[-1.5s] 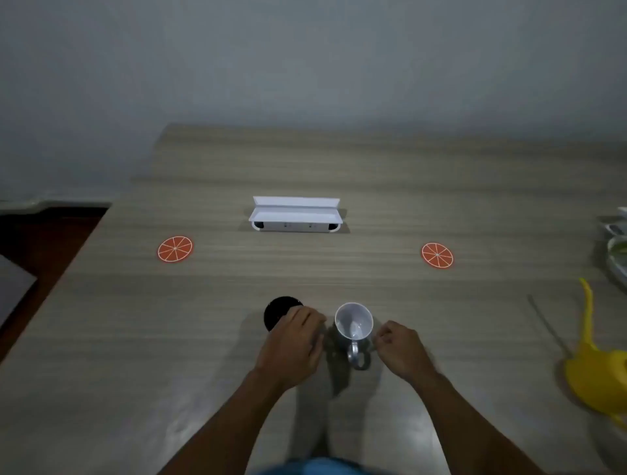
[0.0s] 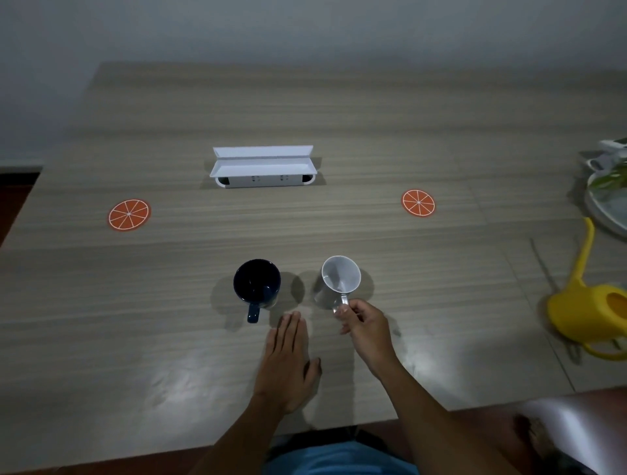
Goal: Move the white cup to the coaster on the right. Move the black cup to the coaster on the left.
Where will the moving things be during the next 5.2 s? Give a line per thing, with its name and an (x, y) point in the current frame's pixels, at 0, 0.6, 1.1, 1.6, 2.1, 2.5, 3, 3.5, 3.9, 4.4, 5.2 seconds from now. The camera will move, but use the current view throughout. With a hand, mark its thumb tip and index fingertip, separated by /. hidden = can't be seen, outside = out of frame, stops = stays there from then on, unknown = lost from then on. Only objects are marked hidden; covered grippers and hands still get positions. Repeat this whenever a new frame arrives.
white mug: (339, 281) (394, 225) (427, 191) (431, 189) (430, 193) stops
black mug: (258, 284) (258, 284) (258, 284) (258, 284) (258, 284) (258, 284) (258, 284) (258, 284) (259, 283) (254, 285) (125, 235)
left hand: (315, 357)/(300, 317) (352, 285)/(334, 254) (358, 270)/(339, 244) (359, 268)/(338, 242) (358, 269)/(338, 242) (358, 267)/(338, 241) (327, 327)/(315, 297) (283, 351)/(265, 327) (261, 314)/(248, 307) (239, 310)/(251, 315) (111, 256)/(123, 255)
right hand: (344, 308)/(340, 318) (397, 248)/(391, 252) (425, 209)/(418, 212) (431, 205)/(426, 207) (430, 205)/(423, 209) (428, 225)/(430, 225) (362, 305)/(367, 287) (320, 339)/(340, 305) (320, 340)/(340, 305) (312, 334)/(338, 299) (212, 312)/(232, 266)

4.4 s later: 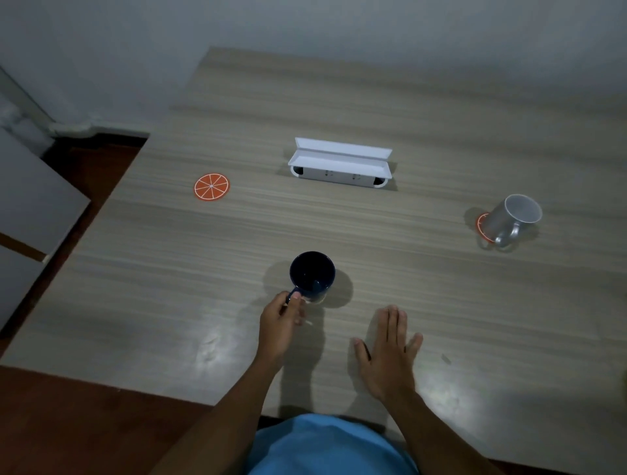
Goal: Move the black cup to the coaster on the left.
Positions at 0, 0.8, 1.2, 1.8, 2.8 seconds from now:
black mug: (312, 275) (210, 204) (192, 170) (199, 167) (202, 165)
left hand: (295, 295)/(305, 303) (196, 220)/(206, 222) (180, 186)/(188, 192) (189, 181)/(197, 186) (196, 178)/(201, 182)
right hand: (358, 337)/(390, 309) (268, 291)/(293, 252) stops

